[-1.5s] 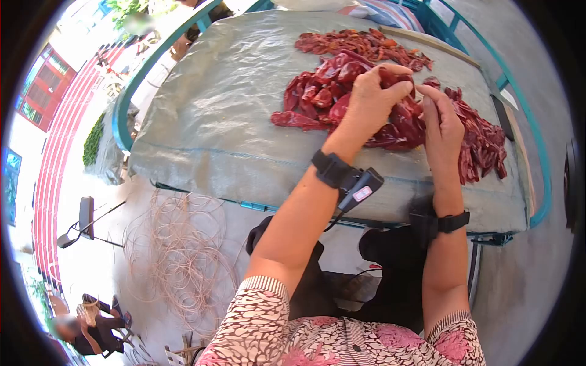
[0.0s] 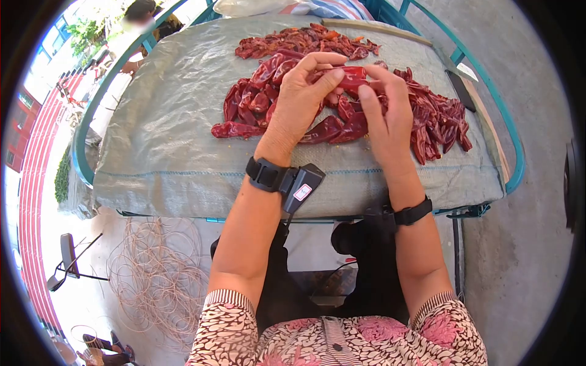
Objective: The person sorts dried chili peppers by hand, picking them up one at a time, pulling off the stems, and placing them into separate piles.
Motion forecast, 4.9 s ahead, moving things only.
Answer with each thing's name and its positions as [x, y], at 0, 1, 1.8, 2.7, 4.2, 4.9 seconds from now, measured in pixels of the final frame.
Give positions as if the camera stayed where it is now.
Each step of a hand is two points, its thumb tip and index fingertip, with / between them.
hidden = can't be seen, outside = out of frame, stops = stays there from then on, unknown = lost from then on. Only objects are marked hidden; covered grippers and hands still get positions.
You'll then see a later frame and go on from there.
dark red dried chili: hidden [345, 96] [357, 106] [370, 106] hidden hidden
wrinkled dried chili: hidden hidden hidden hidden [355, 88] [372, 80]
left hand: [339, 71]/[343, 61] [341, 109]/[345, 74] [340, 104]/[336, 97] [288, 96]/[296, 78] [345, 90]/[347, 78] [320, 111]/[340, 99]
right hand: [366, 88]/[371, 71] [360, 95]/[364, 77] [369, 96]/[375, 72] [390, 90]/[396, 70] [354, 99]/[359, 73] [393, 88]/[402, 69]

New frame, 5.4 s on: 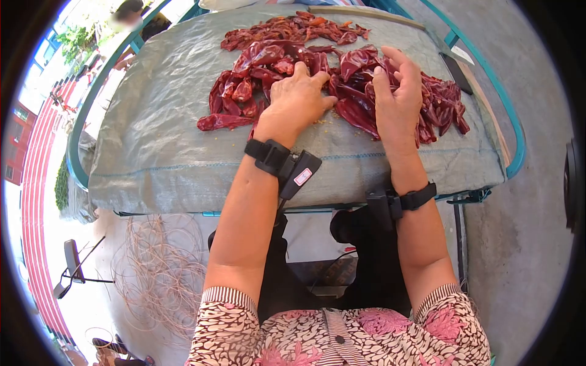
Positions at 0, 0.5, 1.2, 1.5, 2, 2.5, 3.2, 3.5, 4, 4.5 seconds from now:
bright red dried chili: hidden hidden [345, 74] [372, 56] hidden hidden hidden hidden hidden hidden
broad dark red dried chili: hidden hidden [335, 45] [298, 27] [367, 66] [373, 72] hidden hidden hidden hidden
long dried chili: hidden hidden hidden hidden hidden hidden [348, 65] [343, 76] [324, 71] hidden
left hand: [332, 98]/[324, 77] [319, 90]/[311, 81] [328, 63]/[326, 64] [308, 50]/[301, 46] [307, 78]/[310, 64] [293, 88]/[293, 65] [307, 63]/[310, 54] [317, 73]/[324, 57] [300, 84]/[296, 69] [311, 80]/[307, 75]
right hand: [378, 70]/[382, 51] [377, 72]/[376, 54] [355, 79]/[351, 60] [381, 70]/[386, 50] [373, 68]/[390, 49] [383, 72]/[397, 50] [365, 79]/[370, 50] [342, 87]/[342, 60] [343, 47]/[348, 33] [321, 58]/[323, 51]

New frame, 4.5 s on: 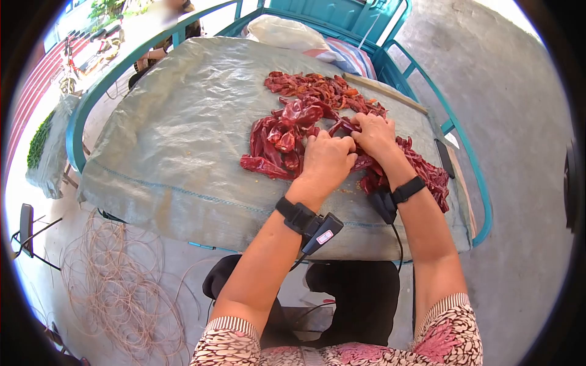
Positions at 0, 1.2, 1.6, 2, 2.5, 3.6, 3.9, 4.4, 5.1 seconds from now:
handful of dried chilies: [346, 124] [328, 123] [371, 122] [387, 148] [380, 145] hidden hidden hidden hidden
long slender red chili: hidden hidden [286, 92] [286, 92] [286, 92] [286, 92] [286, 92] [290, 93] [322, 77]
left hand: [352, 155]/[349, 149] [291, 119]/[286, 101] [342, 115]/[337, 95] [369, 136]/[363, 116] [382, 157]/[383, 134] [294, 120]/[277, 105] [298, 134]/[279, 119] [295, 136]/[281, 121] [295, 138]/[283, 121]
right hand: [354, 132]/[355, 124] [344, 133]/[337, 119] [368, 140]/[368, 122] [385, 164]/[386, 145] [382, 162]/[387, 155] [347, 121]/[352, 98] [305, 109]/[308, 83] [293, 111]/[297, 91] [333, 99]/[336, 83]

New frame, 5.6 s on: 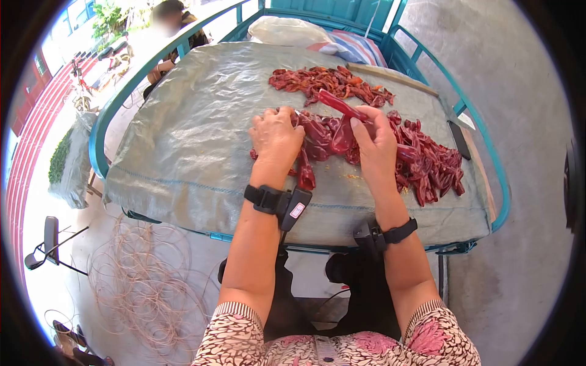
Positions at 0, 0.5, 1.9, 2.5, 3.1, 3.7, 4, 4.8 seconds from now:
long slender red chili: [342, 106] [362, 123] hidden hidden hidden hidden hidden hidden
plump dark red dried chili: hidden hidden [347, 150] [343, 153] [375, 137] hidden hidden hidden
left hand: [297, 130]/[290, 113] [321, 127]/[328, 116] [300, 112]/[305, 95] [295, 137]/[287, 115] [280, 130]/[287, 111] [289, 150]/[288, 125] [289, 152]/[287, 126] [295, 130]/[299, 120]
right hand: [353, 122]/[356, 110] [395, 121]/[408, 110] [364, 141]/[363, 128] [342, 148]/[336, 139] [400, 119]/[412, 112] [364, 126]/[371, 116] [362, 130]/[364, 120] [367, 134]/[365, 121]

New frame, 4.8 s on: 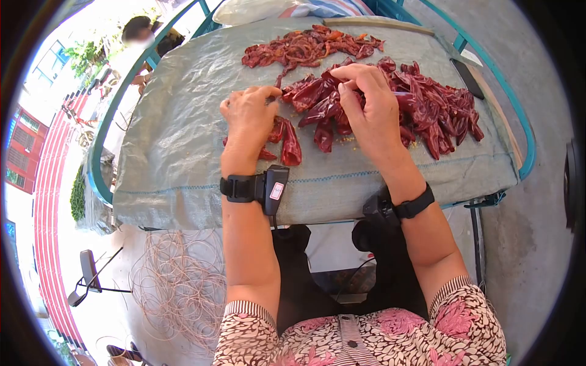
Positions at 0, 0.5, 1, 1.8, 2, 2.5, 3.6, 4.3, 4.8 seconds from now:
tapered red dried chili: [290, 145] [290, 145] [290, 145] [273, 96] [274, 96] [274, 96] hidden hidden hidden
small red dried chili: [273, 95] [289, 70] stops
short dark red dried chili: hidden [256, 106] [279, 90] hidden hidden hidden hidden hidden hidden
narrow crinkled dried chili: [265, 155] [265, 155] [265, 155] [265, 155] [265, 155] [274, 123] hidden hidden hidden
wide dark red dried chili: hidden hidden hidden hidden hidden [327, 134] [327, 134] [321, 141] [325, 117]
left hand: [272, 104]/[276, 92] [256, 118]/[246, 97] [283, 119]/[274, 100] [267, 103]/[239, 72] [250, 141]/[231, 103] [256, 134]/[253, 116] [286, 90]/[277, 78] [305, 110]/[305, 101] [279, 85]/[281, 77]
right hand: [345, 88]/[338, 74] [343, 91]/[335, 78] [342, 91]/[334, 80] [339, 93]/[332, 86] [338, 94]/[331, 87] [337, 94]/[331, 88] [382, 88]/[376, 79] [326, 143]/[316, 132] [322, 122]/[321, 94]

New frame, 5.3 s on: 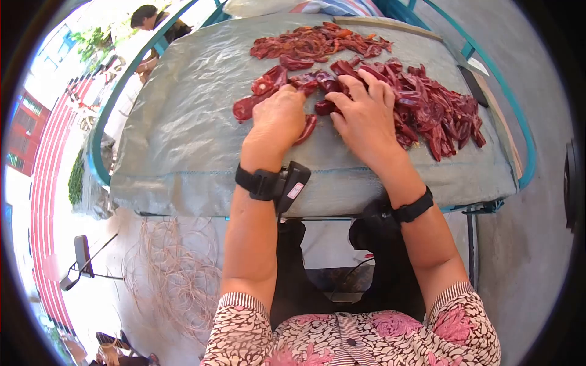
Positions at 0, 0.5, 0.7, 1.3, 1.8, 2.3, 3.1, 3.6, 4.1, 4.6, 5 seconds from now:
left hand: [299, 106]/[300, 104] [256, 63]/[241, 74] [249, 71]/[243, 83] [254, 73]/[262, 82] [255, 74]/[261, 83] [261, 74]/[262, 84] stops
right hand: [337, 113]/[332, 97] [326, 102]/[323, 92] [332, 96]/[329, 81] [324, 102]/[322, 93] [322, 98]/[317, 83] [307, 83]/[294, 77] [336, 74]/[338, 52] [346, 68]/[358, 57] [345, 85]/[337, 70] [342, 51]/[339, 39] [359, 88]/[346, 75]

